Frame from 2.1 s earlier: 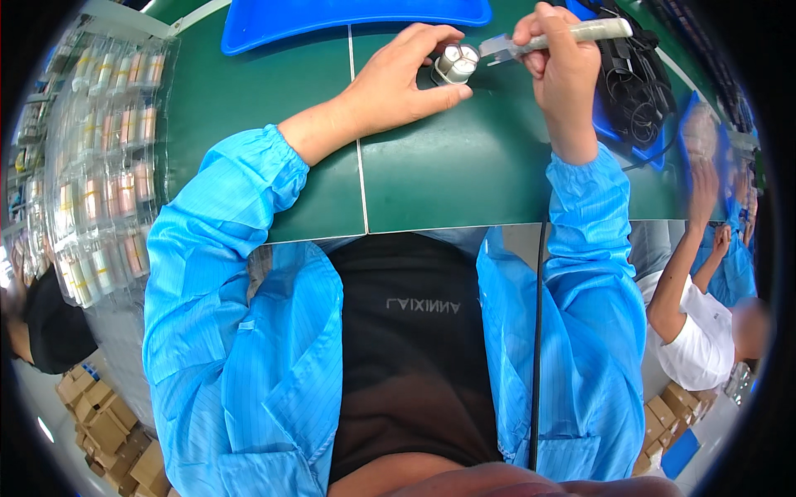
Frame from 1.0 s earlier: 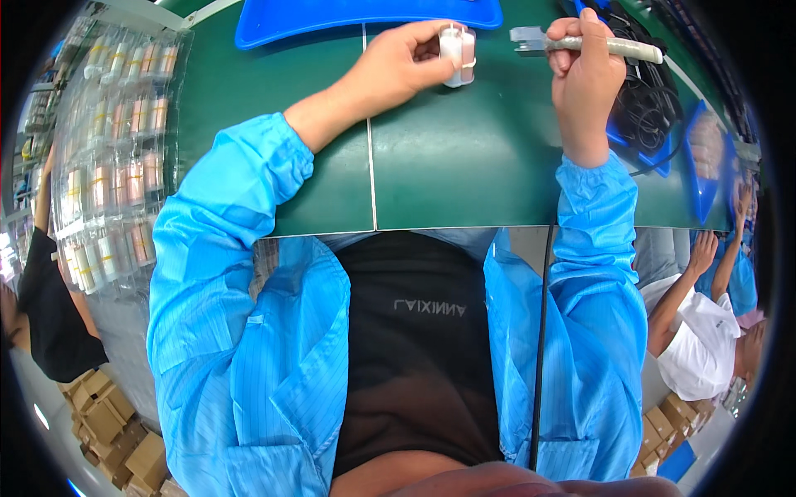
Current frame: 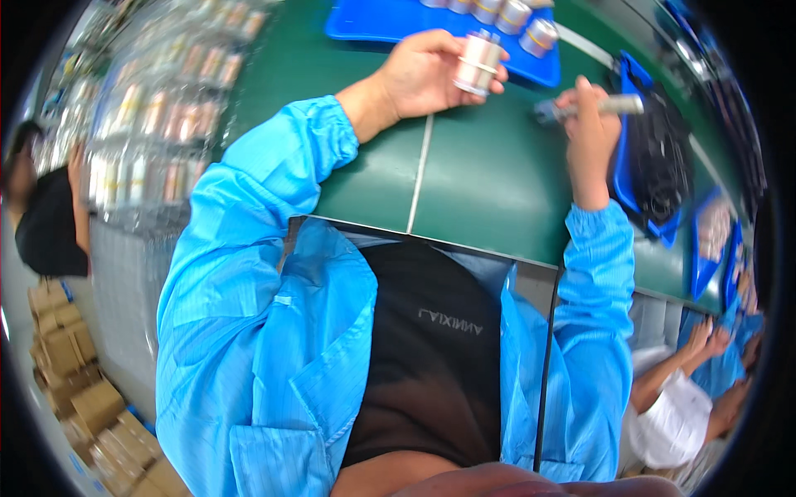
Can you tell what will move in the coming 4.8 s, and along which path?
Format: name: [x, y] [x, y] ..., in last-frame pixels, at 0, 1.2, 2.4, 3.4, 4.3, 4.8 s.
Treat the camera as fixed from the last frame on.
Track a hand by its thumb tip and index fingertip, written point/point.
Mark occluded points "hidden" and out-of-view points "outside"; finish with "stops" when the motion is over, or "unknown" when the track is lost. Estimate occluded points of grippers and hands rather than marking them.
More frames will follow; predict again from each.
metal hand tool with white taped handle: [590, 107] [587, 113] [595, 116] [583, 128] [594, 125] [587, 122]
left hand: [460, 39]/[506, 58] [97, 147]/[90, 143] [503, 131]/[502, 94] [514, 153]/[519, 113] [513, 139]/[520, 104] [512, 136]/[521, 105]
right hand: [583, 81]/[569, 102] [578, 88]/[568, 106] [584, 91]/[571, 109] [569, 103]/[555, 118] [592, 101]/[576, 111] [572, 97]/[559, 112]

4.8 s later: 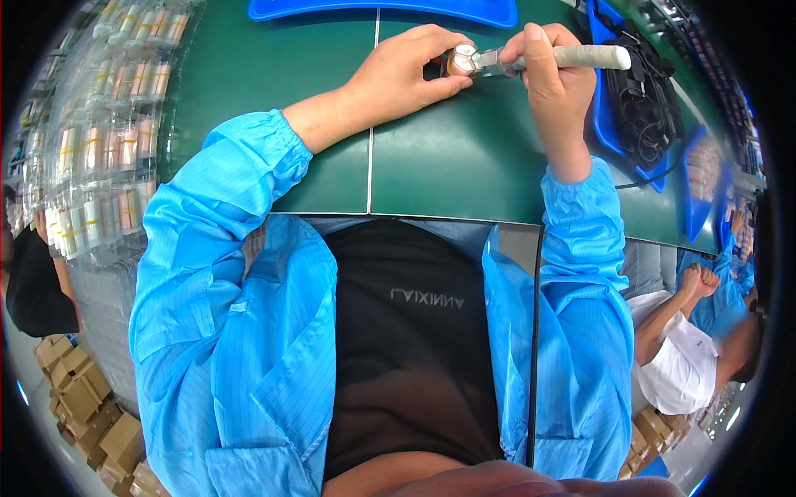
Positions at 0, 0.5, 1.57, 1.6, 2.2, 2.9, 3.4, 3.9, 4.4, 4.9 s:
metal hand tool with white taped handle: [552, 57] [578, 53] [556, 56] [555, 57] [574, 50] [566, 42] [555, 49] [560, 57] [538, 53] [542, 62]
rubber-banded bundle of small tubes: [460, 61] [455, 59] [462, 63] [462, 62] [446, 42] [345, 40] hidden hidden hidden hidden
left hand: [467, 85]/[472, 50] [466, 79]/[459, 36] [465, 83]/[475, 45] [465, 84]/[475, 45] [439, 34]/[456, 28] [334, 33]/[356, 8] [23, 244]/[19, 246] [34, 228]/[30, 228] outside outside
right hand: [530, 32]/[518, 50] [576, 29]/[558, 39] [541, 28]/[527, 47] [541, 28]/[527, 47] [578, 26]/[553, 38] [543, 15]/[525, 34] [548, 20]/[531, 41] [551, 31]/[537, 49] [509, 29]/[509, 49] [515, 36]/[514, 55]

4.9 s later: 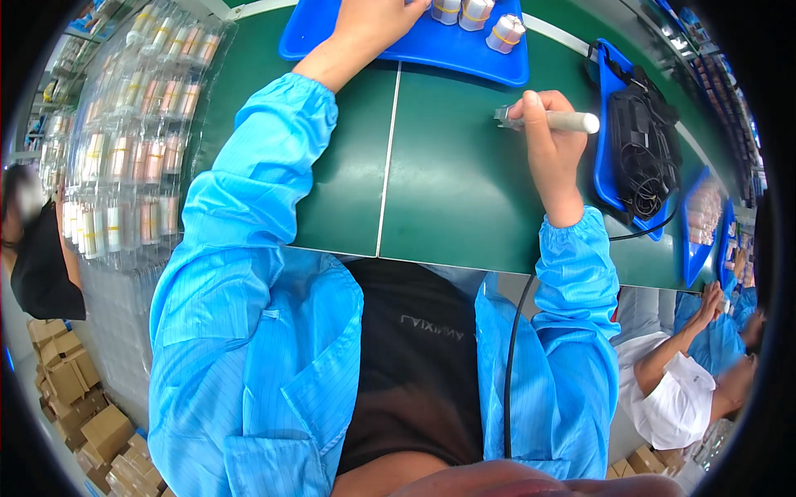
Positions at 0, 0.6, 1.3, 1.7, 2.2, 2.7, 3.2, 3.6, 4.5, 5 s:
metal hand tool with white taped handle: [547, 119] [576, 135] [547, 131] [545, 133] [574, 123] [552, 123] [552, 125] [571, 115] [588, 111] [540, 105]
rubber-banded bundle of small tubes: hidden [467, 131] [463, 127] [462, 127] [470, 127] [468, 126] [469, 126] [467, 119] [460, 104] [421, 77]
left hand: outside [474, 160]/[476, 119] [475, 152]/[473, 113] [471, 146]/[476, 113] [472, 152]/[480, 110] [468, 147]/[482, 109] [463, 141]/[484, 106] [461, 133]/[470, 93] [460, 111]/[473, 93] [395, 60]/[448, 59]
right hand: [524, 94]/[522, 112] [580, 105]/[559, 120] [530, 103]/[516, 121] [531, 105]/[520, 125] [578, 97]/[558, 109] [539, 96]/[523, 112] [538, 99]/[523, 117] [571, 90]/[551, 104] [596, 85]/[569, 95] [524, 80]/[514, 103]

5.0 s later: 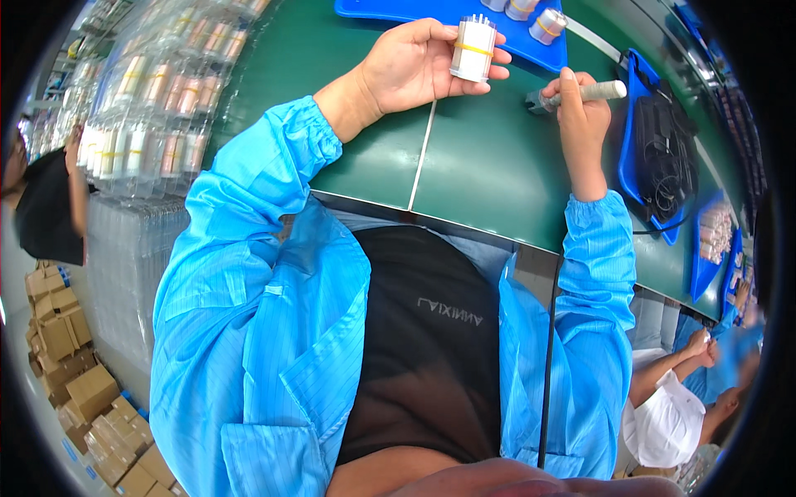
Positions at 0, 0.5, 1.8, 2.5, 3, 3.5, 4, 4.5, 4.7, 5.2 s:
metal hand tool with white taped handle: [577, 94] [577, 100] [562, 102] [560, 109] [615, 108] [595, 117] [581, 102] [585, 102] [584, 103] [604, 99]
rubber-banded bundle of small tubes: [474, 50] [305, 52] hidden hidden hidden hidden hidden hidden hidden hidden
rubber-banded bundle of small tubes: hidden outside outside outside [505, 95] [507, 102] [507, 96] stops
left hand: [454, 30]/[500, 39] [264, 45]/[328, 15] [479, 7]/outside outside [508, 123]/[513, 87] [514, 129]/[516, 92] [516, 124]/[511, 89] [517, 123]/[510, 90] [512, 118]/[508, 90] [510, 118]/[514, 79]
right hand: [565, 70]/[553, 90] [568, 76]/[558, 96] [539, 78]/[545, 97] [538, 88]/[550, 106] [613, 78]/[595, 96] [590, 94]/[573, 99] [557, 76]/[547, 91] [572, 75]/[558, 93] [572, 75]/[558, 93] [605, 71]/[590, 90]

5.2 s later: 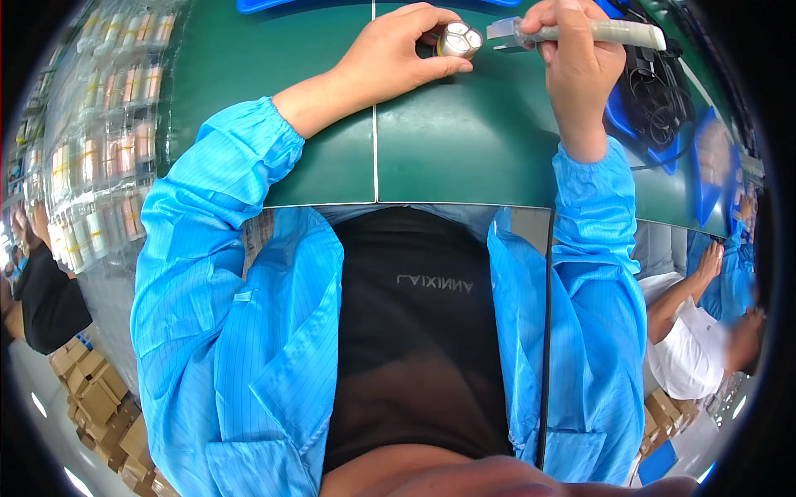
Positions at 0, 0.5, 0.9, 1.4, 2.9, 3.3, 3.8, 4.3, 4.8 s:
metal hand tool with white taped handle: [576, 31] [552, 27] [558, 32] [592, 29] [561, 32] [557, 27] [544, 32] [542, 38] [536, 42]
rubber-banded bundle of small tubes: [458, 43] [456, 43] [459, 44] [459, 46] [435, 19] [410, 10] outside [57, 159] hidden
left hand: [466, 69]/[461, 24] [467, 67]/[461, 27] [469, 69]/[468, 31] [477, 62]/[475, 18] outside/[464, 3] outside [183, 7]/outside [57, 161]/[49, 168] [106, 131]/[88, 119]
right hand: outside/[556, 22] [525, 1]/[524, 29] [536, 5]/[534, 31] [593, 1]/[575, 23] [551, 7]/[530, 24] [546, 3]/[529, 19] [529, 8]/[518, 31] [520, 13]/[515, 35] [500, 18]/[503, 39]

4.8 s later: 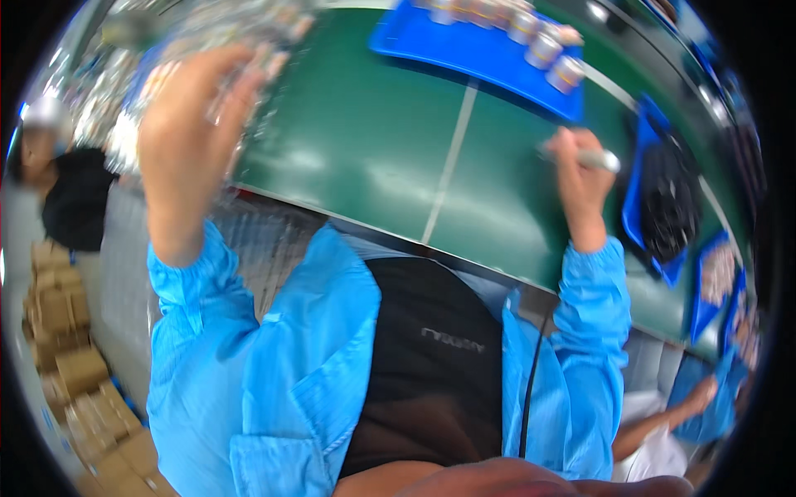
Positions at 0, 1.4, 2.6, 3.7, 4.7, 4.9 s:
metal hand tool with white taped handle: [581, 154] [612, 156] [606, 156] [612, 155] [600, 149] [622, 148]
left hand: [258, 75]/[250, 54] [526, 158]/[537, 122] [532, 170]/[551, 130] [534, 168]/[547, 136] [526, 158]/[548, 132] [524, 154]/[548, 122]
right hand: [560, 130]/[558, 147] [613, 130]/[594, 140] [602, 128]/[585, 141] [629, 143]/[613, 158] [599, 126]/[584, 137] [628, 126]/[611, 138]

